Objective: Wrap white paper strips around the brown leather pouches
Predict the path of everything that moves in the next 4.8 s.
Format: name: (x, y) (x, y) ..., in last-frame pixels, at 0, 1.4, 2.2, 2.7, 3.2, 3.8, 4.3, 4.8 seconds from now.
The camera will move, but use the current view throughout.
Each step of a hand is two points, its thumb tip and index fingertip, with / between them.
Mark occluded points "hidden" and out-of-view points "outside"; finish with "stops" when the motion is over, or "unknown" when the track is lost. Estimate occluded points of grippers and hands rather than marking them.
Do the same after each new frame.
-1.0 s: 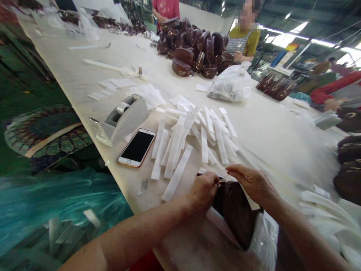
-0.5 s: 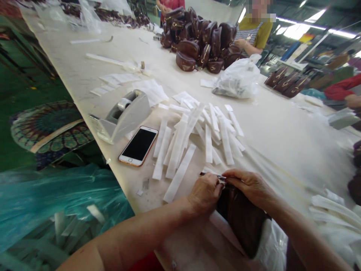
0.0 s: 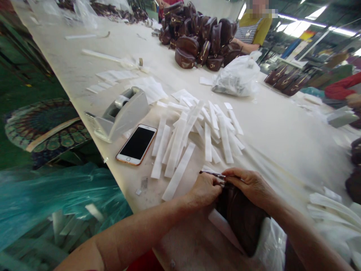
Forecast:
small hang tag: hidden hidden hidden (227, 172) (224, 175) (236, 166) (238, 179) (230, 177)
left hand: (218, 190)/(221, 196) (211, 166)/(211, 166) (223, 180)/(222, 181) (218, 175)/(214, 173) (216, 175)/(215, 172) (221, 176)/(216, 172) (215, 165)/(214, 160) (227, 176)/(217, 152)
right hand: (226, 178)/(220, 179) (224, 180)/(220, 184) (227, 178)/(223, 180) (241, 166)/(240, 169) (218, 162)/(228, 167) (237, 165)/(238, 162) (238, 177)/(239, 177) (230, 174)/(227, 176)

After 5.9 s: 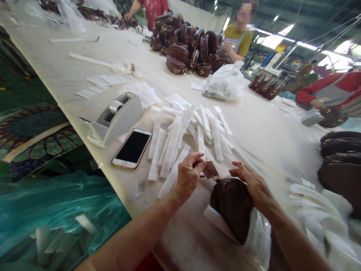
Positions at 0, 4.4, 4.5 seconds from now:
brown leather pouch: (232, 206) outside outside
right hand: (235, 165)/(230, 164) outside outside

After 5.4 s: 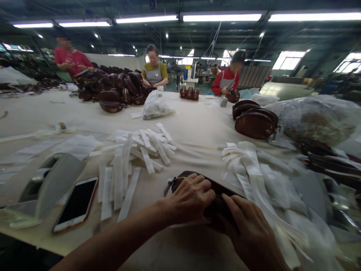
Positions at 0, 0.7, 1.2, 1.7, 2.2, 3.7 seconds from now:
brown leather pouch: (208, 199) (215, 198) (203, 194) (201, 194) (199, 194) (204, 191)
short white paper strip: (147, 160) (147, 160) (147, 160) (149, 162) hidden (204, 174)
left hand: (212, 199)/(208, 199) (209, 191)/(203, 176) (206, 189)/(194, 181) (147, 151)/(143, 150) unknown
right hand: (223, 215)/(222, 199) (222, 190)/(224, 181) (215, 190)/(214, 180) unknown

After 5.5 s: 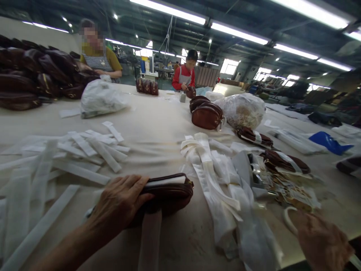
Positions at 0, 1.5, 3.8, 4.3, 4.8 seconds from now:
brown leather pouch: (153, 199) (141, 207) (154, 226) (161, 224) (162, 220)
long wide white paper strip: hidden (116, 209) (138, 228) (161, 221) (162, 223)
left hand: (150, 192)/(149, 180) (147, 196)/(146, 193) (143, 186)/(153, 177) (157, 194)/(156, 194) (158, 190)/(163, 191)

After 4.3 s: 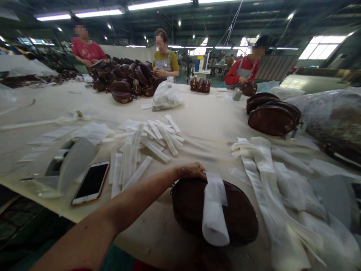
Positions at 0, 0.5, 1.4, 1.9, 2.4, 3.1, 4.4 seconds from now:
brown leather pouch: (214, 212) (212, 209) (212, 209) (211, 204) (210, 203) stops
left hand: (213, 184)/(210, 184) (211, 181)/(214, 185) (206, 178)/(207, 181) (198, 201)/(206, 195) (206, 214)/(209, 214) (203, 211)/(204, 216) (200, 229)/(209, 218)

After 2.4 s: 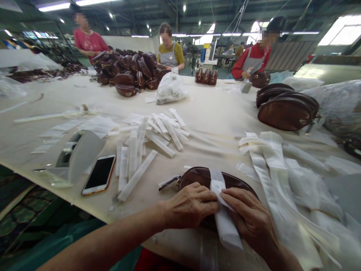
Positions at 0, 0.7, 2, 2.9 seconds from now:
left hand: (213, 209)/(216, 209) (210, 206)/(211, 211) (207, 223)/(215, 213) (206, 223)/(216, 213)
right hand: (232, 202)/(219, 197) (232, 214)/(219, 210) (230, 225)/(215, 214) (232, 224)/(215, 213)

